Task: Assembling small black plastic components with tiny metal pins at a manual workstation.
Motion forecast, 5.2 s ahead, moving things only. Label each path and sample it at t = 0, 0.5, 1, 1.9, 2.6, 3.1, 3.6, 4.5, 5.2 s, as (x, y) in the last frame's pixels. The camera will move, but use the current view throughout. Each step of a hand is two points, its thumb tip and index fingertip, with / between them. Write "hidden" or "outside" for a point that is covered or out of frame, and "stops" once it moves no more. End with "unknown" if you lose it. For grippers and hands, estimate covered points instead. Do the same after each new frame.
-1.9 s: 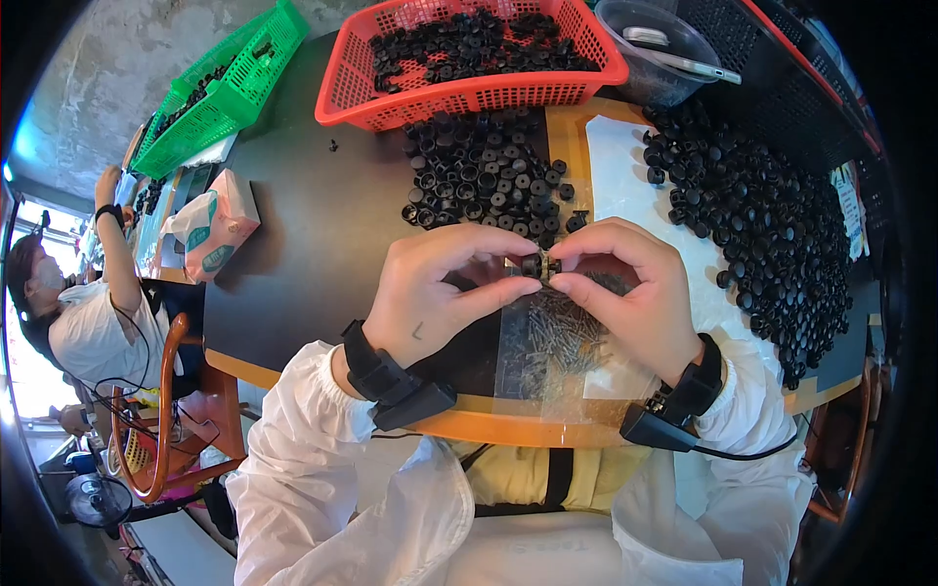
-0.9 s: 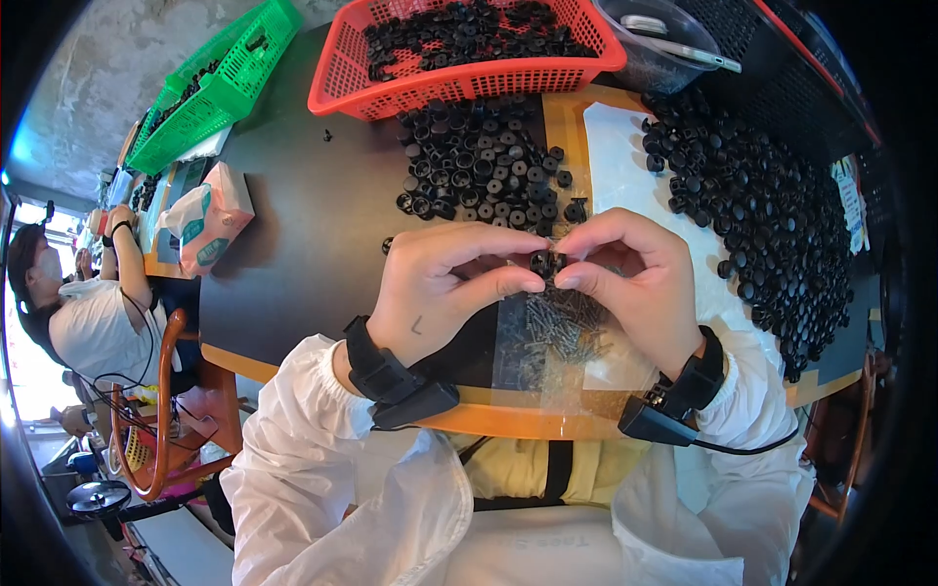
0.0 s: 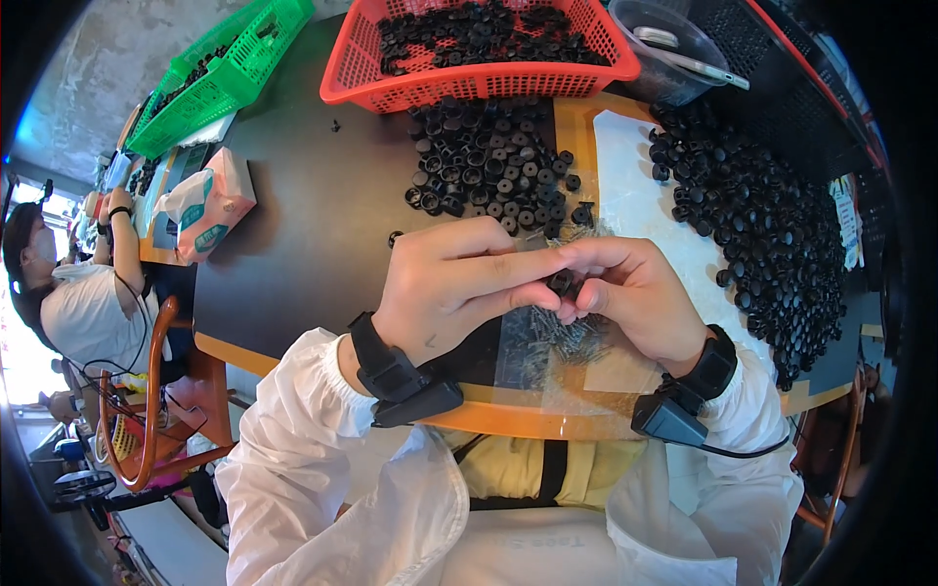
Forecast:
white wireless earbud: hidden hidden hidden hidden hidden (704, 185) (653, 156) (605, 133) (605, 133)
black plastic cap: (560, 281) (556, 298) (561, 318) hidden hidden hidden hidden hidden hidden
black plastic disc: hidden hidden hidden hidden hidden hidden hidden (592, 203) (597, 234)
left hand: (537, 315)/(559, 256) (541, 320)/(569, 281) (539, 319)/(572, 300) unknown
right hand: (573, 302)/(544, 258) (552, 310)/(547, 291) (553, 315)/(555, 310) (742, 250)/(770, 271) (783, 223)/(805, 227) (671, 36)/(679, 27) (707, 42)/(705, 37) (603, 220)/(603, 196) (602, 248)/(593, 217)

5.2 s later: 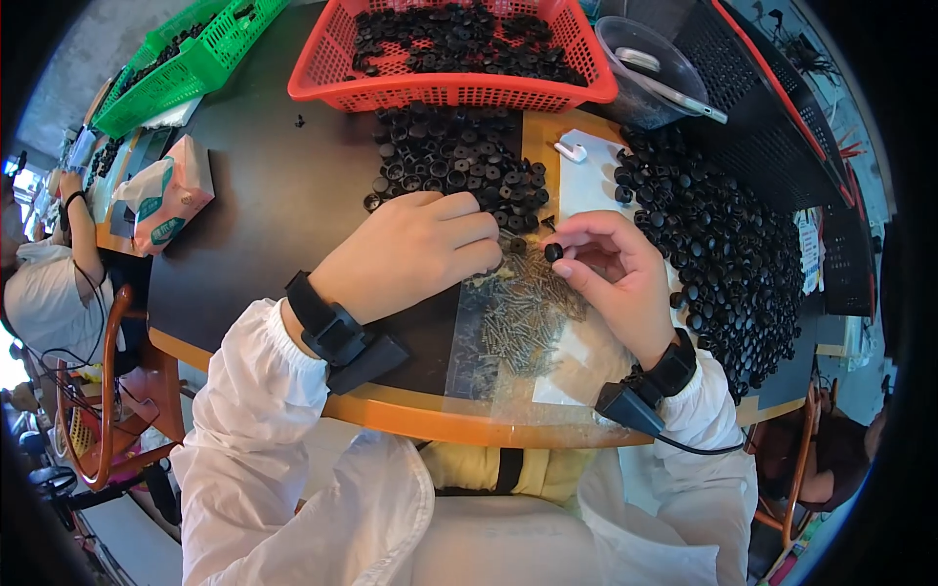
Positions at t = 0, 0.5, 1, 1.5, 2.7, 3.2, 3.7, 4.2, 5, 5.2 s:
black plastic disc: (554, 252) (551, 252) (553, 247) (542, 259) (523, 276) (507, 275) (542, 253) (554, 242) (540, 220) (537, 226)
black plastic cap: (348, 248) (348, 248) (348, 248) (348, 248) (348, 248) hidden hidden hidden (326, 205) (336, 216)
tiny metal pin: hidden hidden (448, 266) (432, 265) (517, 279) hidden hidden hidden hidden hidden
left hand: (465, 267)/(480, 258) (462, 262)/(478, 254) (453, 253)/(473, 244) (434, 261)/(441, 252) (505, 286)/(500, 268) (493, 289)/(493, 273) (442, 246)/(446, 208) (399, 230)/(388, 186) (341, 212)/(331, 196) (338, 218)/(350, 187)
right hand: (558, 267)/(551, 235) (556, 268)/(552, 236) (555, 263)/(552, 235) (547, 276)/(542, 246) (530, 297)/(521, 258) (518, 297)/(513, 263) (545, 275)/(537, 242) (554, 262)/(549, 231) (541, 241)/(538, 212) (542, 249)/(539, 221)

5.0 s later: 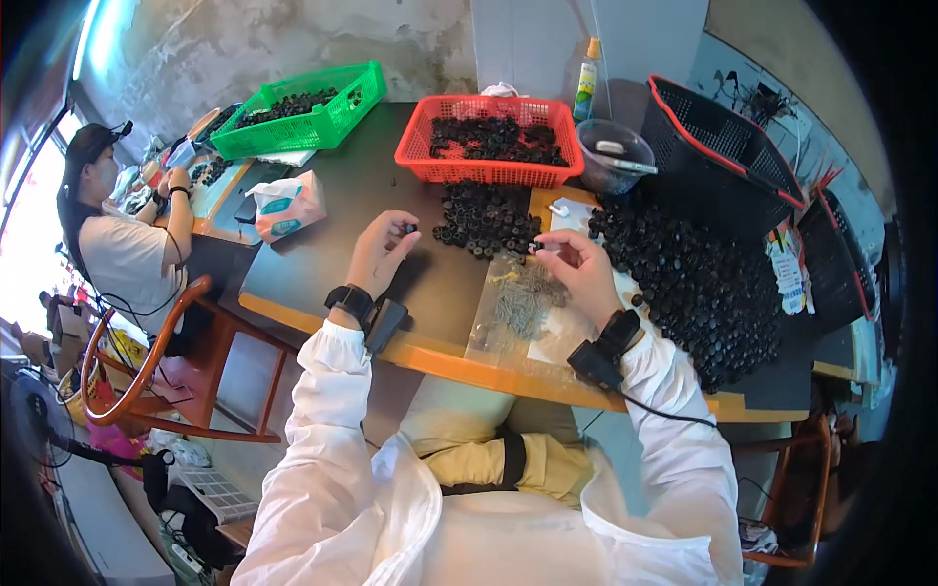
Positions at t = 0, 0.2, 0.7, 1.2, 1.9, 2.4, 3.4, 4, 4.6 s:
black plastic disc: (536, 246) (536, 252) hidden hidden hidden hidden (608, 130) (593, 127) (591, 124)
black plastic cap: (410, 229) (419, 226) hidden hidden hidden hidden hidden (573, 83) (572, 65)
left hand: (418, 235)/(412, 226) (419, 231)/(428, 217) (560, 184)/(566, 135) (612, 117)/(596, 91) (609, 119)/(617, 91) (598, 135)/(612, 109) (565, 132)/(561, 91) (566, 149)/(564, 110) (573, 131)/(568, 103)
right hand: (537, 259)/(536, 242) (538, 266)/(537, 249) (591, 250)/(592, 230) (638, 135)/(636, 128) (644, 140)/(645, 127) (630, 156)/(635, 140) (603, 143)/(617, 126) (582, 144)/(597, 116) (582, 139)/(596, 111)

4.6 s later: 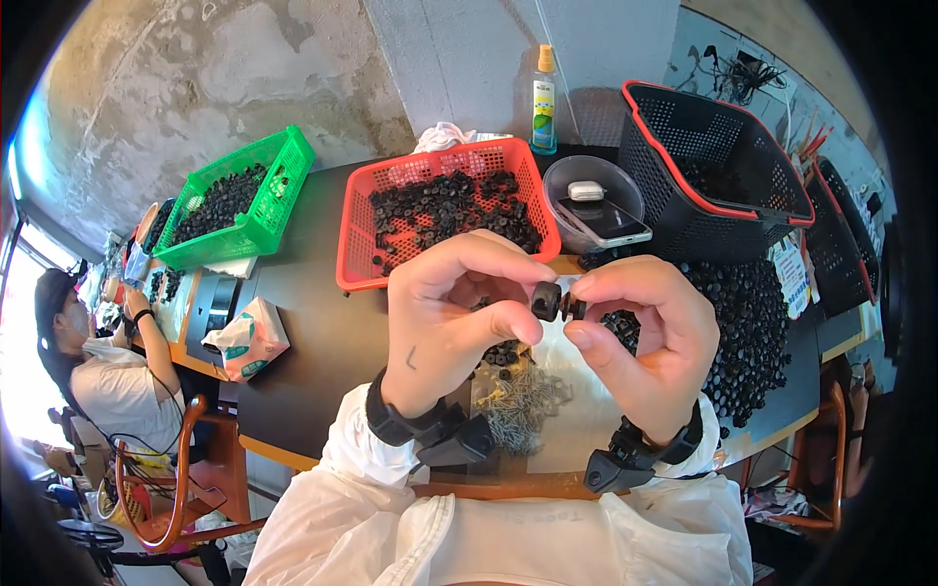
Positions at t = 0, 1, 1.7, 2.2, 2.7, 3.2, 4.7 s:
black plastic cap: (547, 302) (564, 305) (562, 308) (566, 303) (556, 300) hidden hidden
left hand: (549, 337)/(539, 271) (558, 325)/(554, 278) (559, 330)/(550, 279) (560, 328)/(551, 274) (539, 324)/(559, 263) (530, 345)/(568, 314) (489, 393)/(496, 379)
right hand: (562, 330)/(583, 288) (570, 338)/(582, 286) (571, 343)/(582, 285) (574, 326)/(574, 259) (554, 330)/(545, 278) (541, 357)/(538, 326) (530, 371)/(534, 354)

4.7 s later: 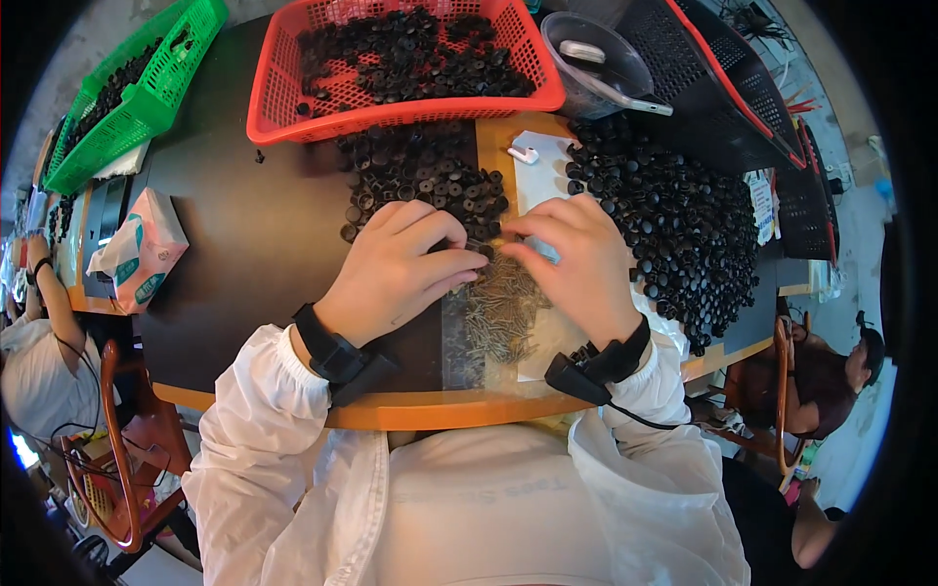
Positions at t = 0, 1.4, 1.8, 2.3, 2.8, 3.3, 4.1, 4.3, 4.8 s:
black plastic disc: hidden (518, 238) (530, 241) (498, 269) (496, 276) (495, 282) (536, 237) (533, 237) (502, 253)
left hand: (463, 279)/(475, 260) (456, 290)/(462, 272) (460, 276)/(468, 258) (467, 282)/(479, 263) (466, 285)/(483, 265) (472, 290)/(484, 274) (415, 233)/(414, 198) (414, 223)/(410, 188) (456, 261)/(467, 226)
right hand: (514, 250)/(520, 228) (510, 243)/(509, 227) (526, 252)/(530, 229) (494, 287)/(502, 254) (491, 293)/(497, 262) (488, 298)/(491, 268) (539, 247)/(539, 227) (536, 243)/(532, 231) (494, 272)/(505, 241)

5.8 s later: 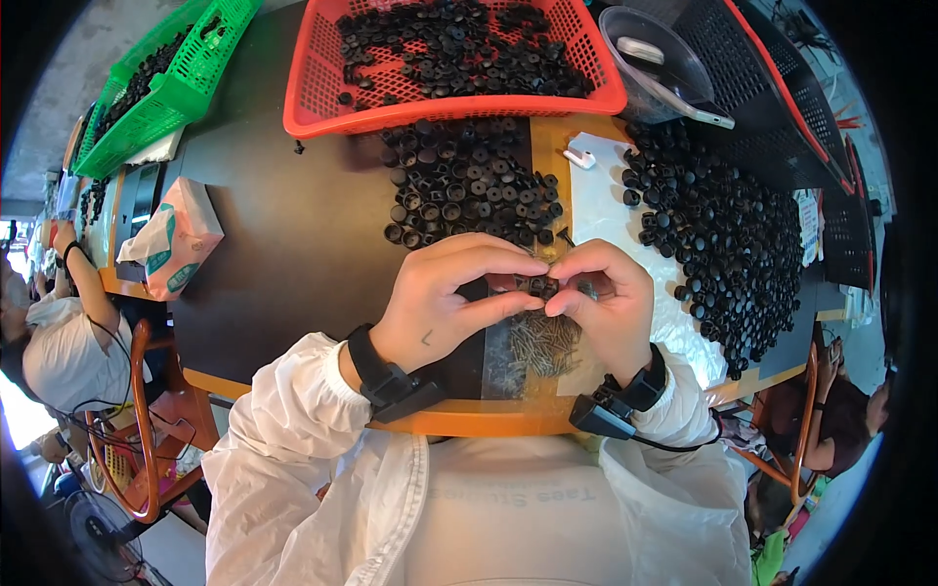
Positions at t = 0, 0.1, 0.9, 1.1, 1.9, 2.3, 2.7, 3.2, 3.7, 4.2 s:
black plastic disc: (551, 287) (552, 288) (552, 282) (549, 283) (540, 330) hidden hidden hidden hidden hidden
black plastic cap: (536, 286) (537, 286) (536, 282) (535, 282) (532, 329) hidden hidden hidden hidden hidden
black plastic disc: hidden hidden hidden hidden hidden hidden hidden hidden (533, 221) (529, 249)
left hand: (527, 303)/(536, 262) (529, 306)/(538, 263) (525, 303)/(521, 265) (527, 303)/(522, 267) (522, 323)/(541, 303) (438, 212)/(445, 191) (503, 284)/(511, 270) (507, 275)/(507, 264) (496, 256)/(499, 224) (498, 257)/(507, 231)
right hand: (539, 306)/(553, 272) (540, 310)/(554, 273) (548, 303)/(544, 263) (553, 297)/(546, 253) (537, 328)/(524, 308) (690, 224)/(697, 194) (562, 235)/(573, 209) (536, 226)/(545, 205) (531, 237)/(535, 209) (522, 268)/(526, 237)

